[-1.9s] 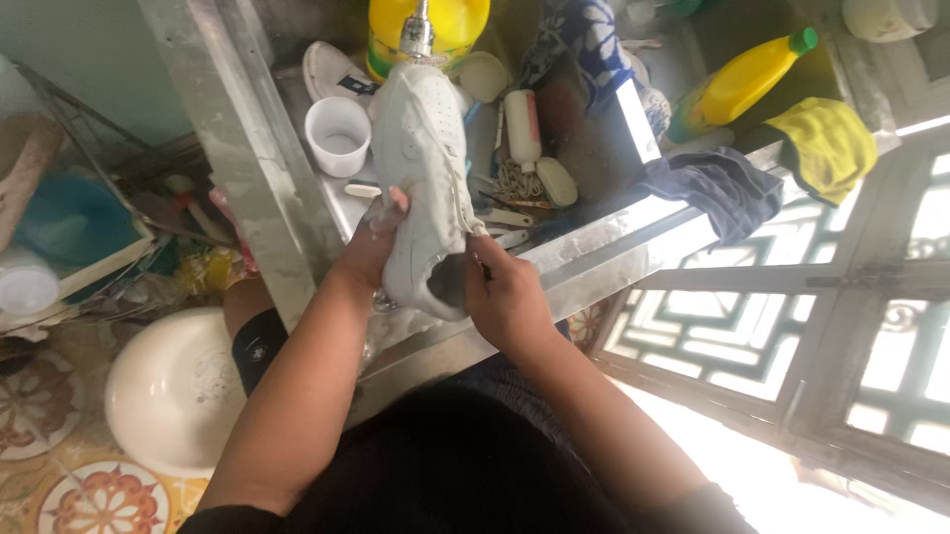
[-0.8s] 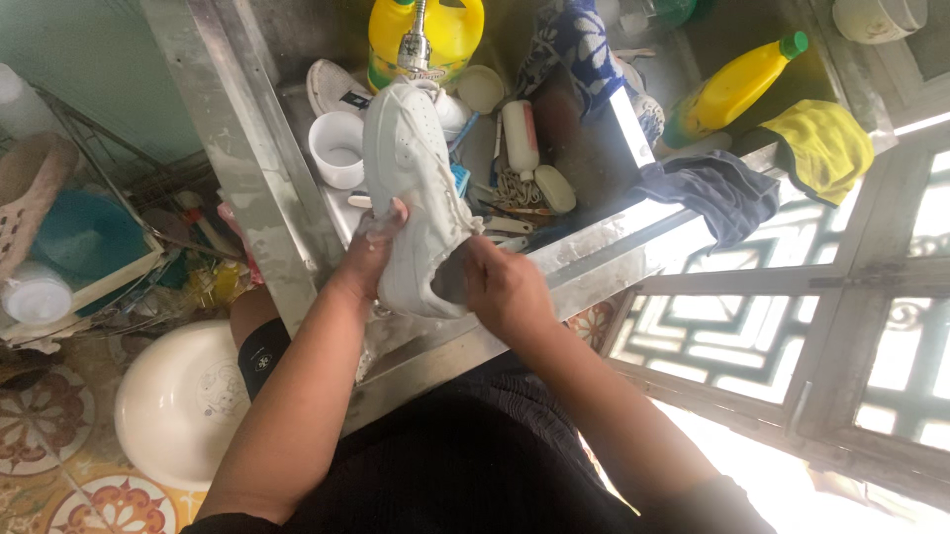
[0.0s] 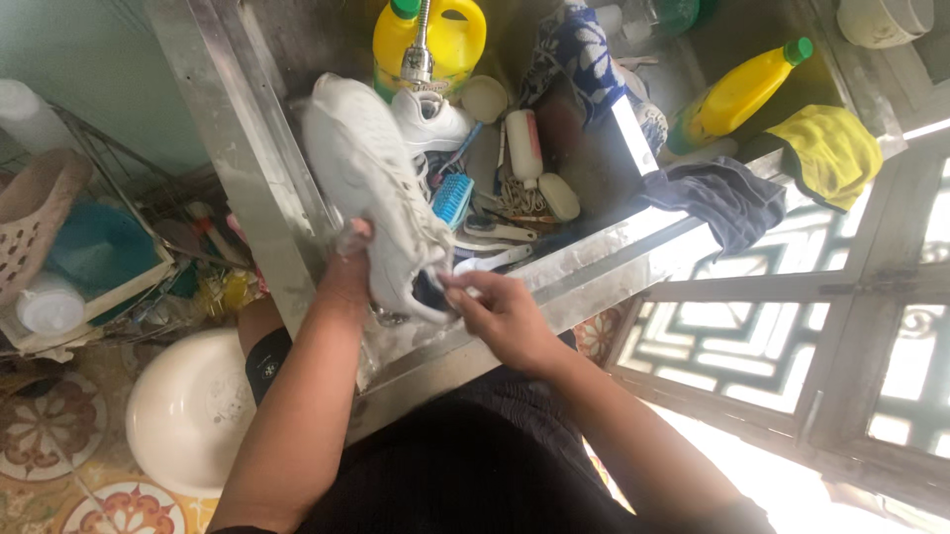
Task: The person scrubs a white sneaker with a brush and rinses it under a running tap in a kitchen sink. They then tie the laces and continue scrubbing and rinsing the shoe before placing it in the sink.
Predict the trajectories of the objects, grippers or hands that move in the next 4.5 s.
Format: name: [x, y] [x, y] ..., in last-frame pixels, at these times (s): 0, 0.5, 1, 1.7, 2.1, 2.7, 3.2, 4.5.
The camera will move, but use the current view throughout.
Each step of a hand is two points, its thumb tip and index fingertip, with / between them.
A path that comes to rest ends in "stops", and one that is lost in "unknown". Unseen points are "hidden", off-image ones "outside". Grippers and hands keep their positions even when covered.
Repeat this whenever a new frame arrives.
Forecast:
white sneaker: [377, 196] [402, 194] [415, 200] [441, 213] [442, 216] [430, 199] [433, 202] [416, 197]
black-handled scrubbing brush: [444, 283] [449, 270] [463, 276] [472, 280] [463, 281] [462, 314] [454, 313] [470, 275]
left hand: [384, 205]/[392, 195] [386, 205]/[404, 189] [405, 204]/[416, 200] [444, 211]/[444, 206] [444, 211]/[447, 211] [438, 234]/[429, 205] [443, 232]/[432, 197] [406, 206]/[416, 194]
right hand: [456, 288]/[449, 283] [463, 280]/[457, 276] [466, 272]/[464, 266] [486, 280]/[474, 265] [484, 308]/[475, 272] [499, 334]/[483, 326] [476, 322]/[463, 315] [463, 279]/[458, 265]

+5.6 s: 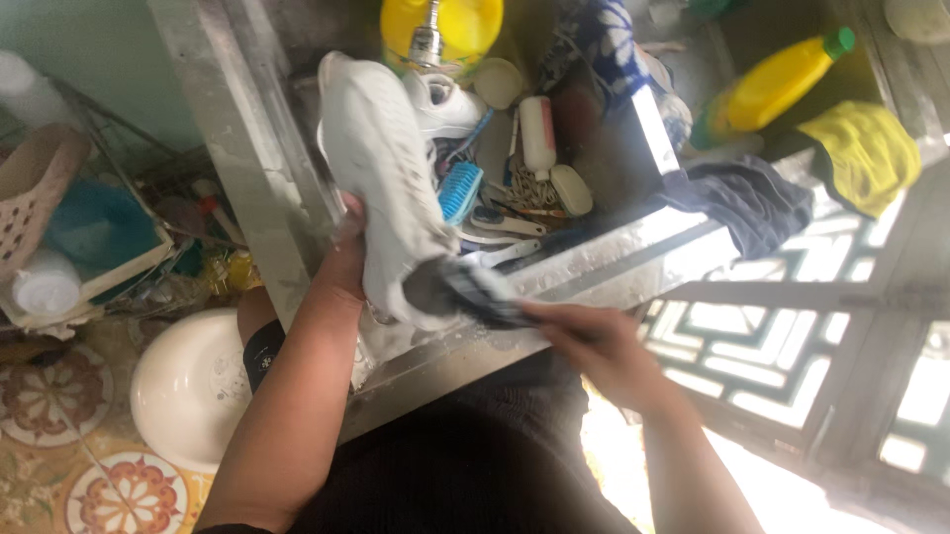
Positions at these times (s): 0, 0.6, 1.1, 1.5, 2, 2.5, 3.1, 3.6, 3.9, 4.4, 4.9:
white sneaker: [386, 193] [393, 206] [403, 198] [398, 205] [405, 192] [455, 196] [481, 201] [489, 196] [472, 179] [463, 168] [453, 161]
black-handled scrubbing brush: [487, 298] [499, 191] [499, 191] [499, 191] [499, 191] [499, 191] hidden hidden hidden hidden hidden
flexible chrome faucet sprayer: [426, 43] [426, 43] [426, 43] [426, 43] [480, 30] [487, 77] [503, 65] [514, 62] [530, 52] [509, 54] [504, 55]
left hand: [368, 187]/[394, 175] [337, 186]/[417, 169] [341, 193]/[423, 186] [333, 180]/[416, 174] [357, 164]/[407, 161] [441, 173]/[462, 178] [468, 176]/[491, 185] [480, 174]/[494, 179] [457, 160]/[474, 163] [446, 149]/[460, 147] [435, 141]/[457, 142]
right hand: [547, 332]/[527, 305] [504, 143]/[493, 121] outside outside [462, 37]/[465, 21] [494, 53]/[478, 64] [504, 52]/[489, 53] [519, 46]/[501, 50] [544, 39]/[517, 44] [527, 42]/[498, 45] [518, 52]/[493, 46]

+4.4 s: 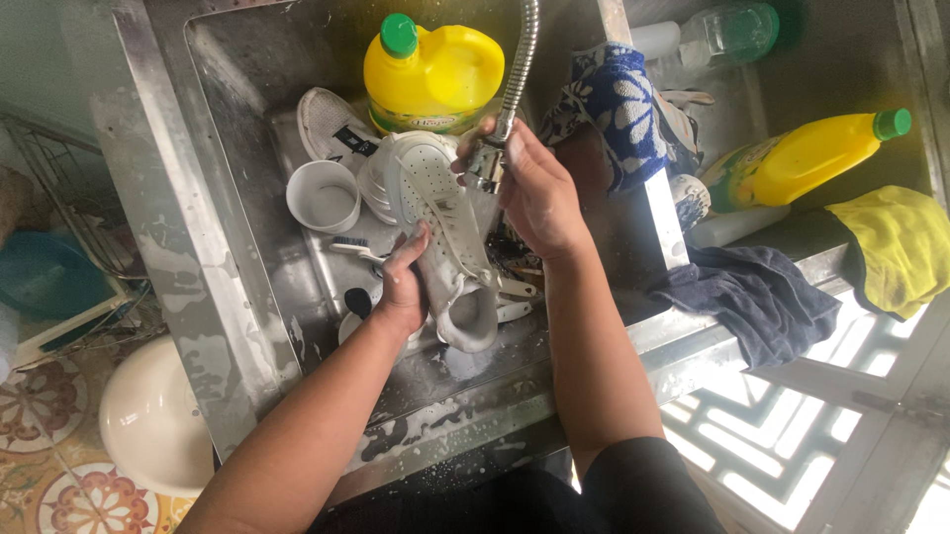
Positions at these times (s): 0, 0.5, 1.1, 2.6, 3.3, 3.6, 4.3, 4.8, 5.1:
white sneaker: [444, 242] [433, 235] [432, 231] [384, 217] [401, 229] [418, 242] [426, 250] [439, 250] [478, 271]
left hand: [423, 227]/[445, 211] [410, 219]/[441, 205] [415, 218]/[438, 207] [367, 198]/[353, 201] [391, 198]/[380, 196] [405, 208]/[404, 211] [392, 218]/[450, 214] [463, 247]/[416, 234] [507, 278]/[452, 216]
right hand: [516, 135]/[482, 129] [503, 151]/[475, 132] [496, 158]/[473, 132] [511, 153]/[490, 126] [492, 162]/[475, 128] [479, 170]/[473, 127] [488, 178]/[475, 132] [469, 178]/[472, 134] [475, 166]/[480, 124]

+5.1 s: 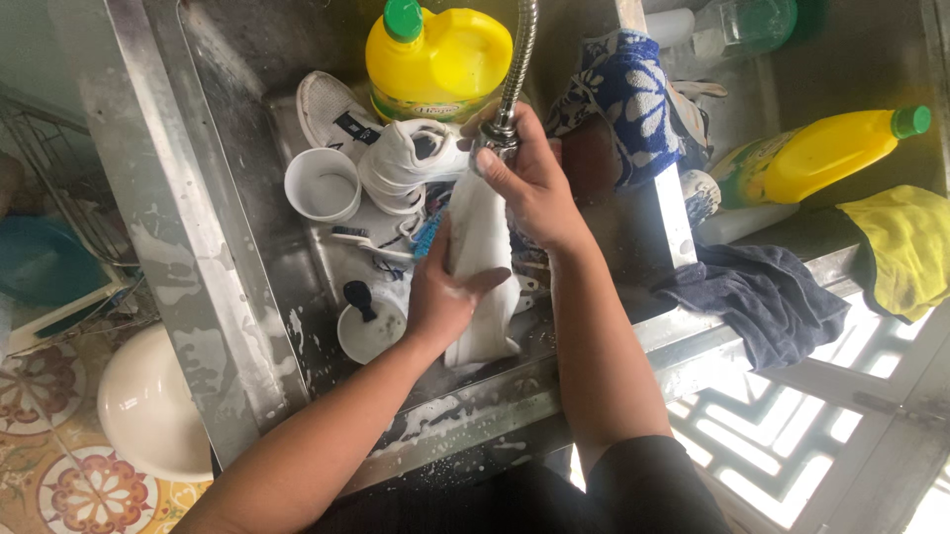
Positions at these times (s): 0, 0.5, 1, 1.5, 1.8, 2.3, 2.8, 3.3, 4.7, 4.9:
white sneaker: [479, 264] [477, 225] [460, 205] [454, 222] [447, 221] [434, 209] [425, 202] [419, 214] [379, 234] [372, 226]
flexible chrome faucet sprayer: [496, 141] [505, 141] [532, 130] [523, 146] [515, 148] [510, 155] [511, 155] [498, 149] [461, 153] [414, 134]
left hand: [509, 272]/[453, 208] [507, 275]/[445, 190] [493, 243]/[426, 185] [438, 222]/[457, 204] [423, 222]/[450, 206] [404, 208]/[442, 186] [391, 204]/[426, 184] [385, 211]/[411, 193] [339, 228]/[370, 204] [342, 226]/[354, 203]
right hand: [477, 157]/[482, 112] [492, 158]/[494, 112] [512, 143]/[514, 106] [504, 159]/[503, 117] [497, 167]/[497, 115] [496, 177]/[494, 114] [498, 176]/[500, 108] [486, 158]/[486, 109] [481, 130]/[461, 127] [437, 104]/[410, 120]

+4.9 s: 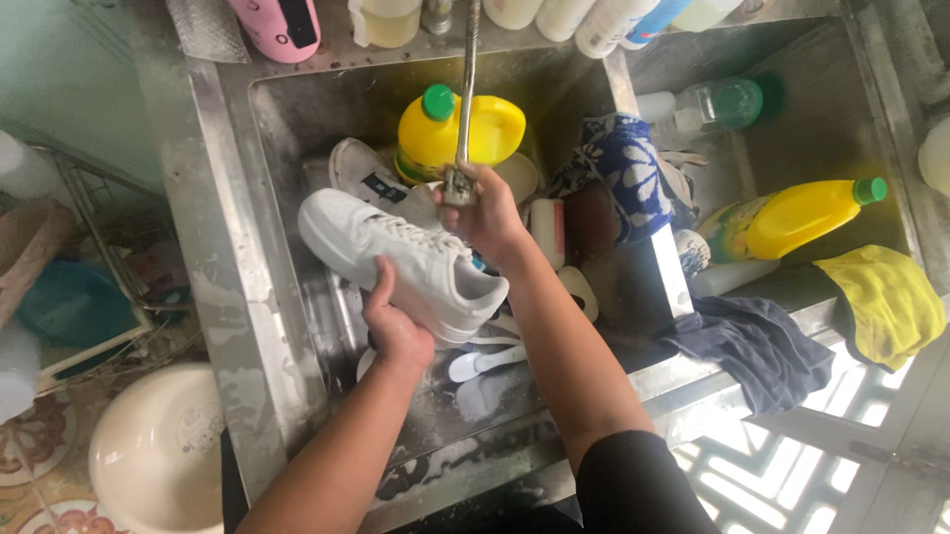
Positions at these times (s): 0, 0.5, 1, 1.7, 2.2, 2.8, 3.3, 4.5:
white sneaker: [404, 264] [422, 259] [435, 259] [426, 259] [432, 240] [486, 241] [448, 242] [399, 220]
flexible chrome faucet sprayer: [459, 187] [424, 172] [424, 172] [424, 172] [424, 172] [424, 172] [424, 172] [442, 157]
left hand: [380, 263]/[386, 244] [415, 262]/[397, 245] [412, 259]/[414, 238] [413, 260]/[408, 243] [437, 261]/[391, 229] [423, 273]/[439, 259] [454, 280]/[448, 274] [378, 255]/[390, 240]
right hand: [467, 162]/[442, 174] [493, 227]/[478, 225] [450, 338]/[499, 332] [453, 301]/[461, 300] [466, 285]/[459, 275] [537, 259]/[480, 242] [511, 266]/[479, 252] [451, 183]/[459, 171]

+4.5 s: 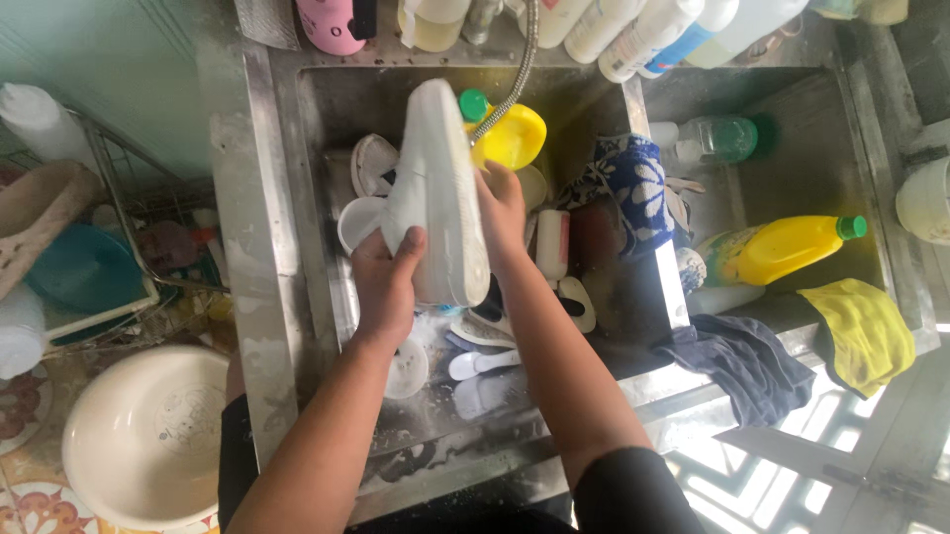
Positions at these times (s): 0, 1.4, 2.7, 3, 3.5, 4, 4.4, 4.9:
white sneaker: [436, 200] [463, 222] [480, 244] stops
flexible chrome faucet sprayer: [475, 148] [517, 203] stops
left hand: [416, 230]/[423, 220] [508, 279]/[499, 261] [491, 257]/[453, 282] [498, 272]/[470, 275] [485, 260]/[464, 274] [499, 263]/[475, 259] [491, 261]/[465, 285] [501, 269]/[483, 287]
right hand: [477, 176]/[484, 166] [503, 207]/[512, 182] [484, 211]/[500, 183] stops

